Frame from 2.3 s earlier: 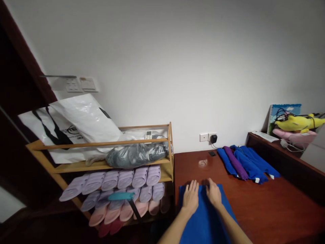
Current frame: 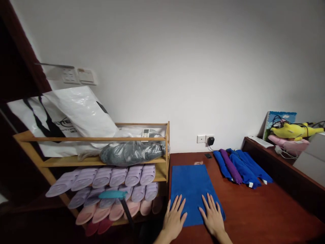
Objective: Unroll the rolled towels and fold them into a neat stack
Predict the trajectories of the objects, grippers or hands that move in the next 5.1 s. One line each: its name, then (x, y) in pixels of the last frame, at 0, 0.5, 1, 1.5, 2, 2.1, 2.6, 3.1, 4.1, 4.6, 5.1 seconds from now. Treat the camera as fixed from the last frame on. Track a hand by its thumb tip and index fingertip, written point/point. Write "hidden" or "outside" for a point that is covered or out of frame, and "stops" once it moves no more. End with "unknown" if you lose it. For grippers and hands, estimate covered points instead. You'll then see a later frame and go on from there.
blue folded towel: (194, 191) (188, 175) (188, 171) stops
purple towel: (231, 167) (231, 167) (231, 167) (231, 167) (228, 162) (228, 163) (242, 165) (238, 211) (213, 242) (215, 231) (208, 233)
left hand: (186, 213)/(186, 199) (182, 190)/(182, 180) unknown
right hand: (200, 210)/(203, 196) (193, 187)/(197, 178) (192, 181)/(195, 173) (201, 178)/(202, 174) (235, 178)/(235, 175) (236, 177)/(235, 177) (247, 173)/(248, 172) (245, 203)/(240, 204) (215, 214)/(218, 206) (226, 221)/(223, 207) (215, 234)/(207, 222)

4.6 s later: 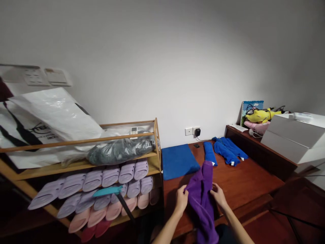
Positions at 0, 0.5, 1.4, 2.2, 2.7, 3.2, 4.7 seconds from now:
purple towel: (202, 200) (197, 203) (208, 201) (204, 198) (209, 200) (209, 197) (212, 195)
left hand: (189, 190)/(191, 186) (185, 198)/(185, 196) (198, 212)/(195, 196) (177, 220)/(176, 204) (177, 217)/(177, 201) (165, 229)/(174, 204) (193, 196)/(192, 183)
right hand: (210, 191)/(208, 182) (203, 203)/(197, 197) (219, 198)/(219, 188) (202, 197)/(202, 187) (237, 189)/(236, 181) (247, 185)/(244, 179) (247, 188)/(245, 179)

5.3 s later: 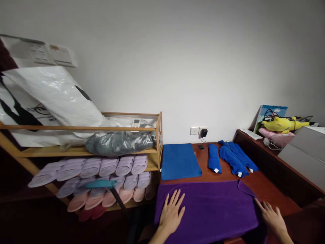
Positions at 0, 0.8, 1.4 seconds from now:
purple towel: (209, 209) (206, 203) (209, 199)
right hand: (266, 214)/(257, 201) (239, 194)/(242, 189) (239, 185)/(241, 179)

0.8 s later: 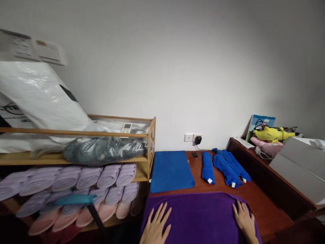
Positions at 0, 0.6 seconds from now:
right hand: (234, 206)/(237, 200) (233, 196)/(235, 189)

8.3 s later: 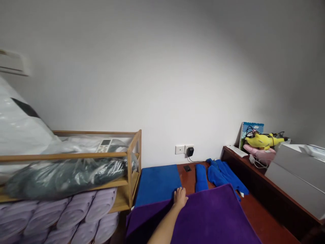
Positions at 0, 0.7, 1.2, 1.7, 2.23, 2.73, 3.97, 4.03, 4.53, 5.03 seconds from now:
purple towel: (198, 218) (201, 229) outside outside outside outside outside outside outside (165, 239)
left hand: (189, 196)/(186, 192) (191, 184)/(189, 184) (176, 184)/(178, 179) (146, 185)/(152, 175) (140, 183)/(142, 179) (142, 195)/(144, 186) outside outside (136, 213)/(132, 214) (151, 221)/(156, 205)

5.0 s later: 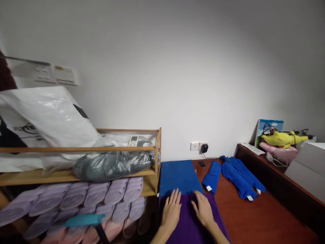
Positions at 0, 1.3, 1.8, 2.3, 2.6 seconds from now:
purple towel: (188, 220) hidden hidden outside outside

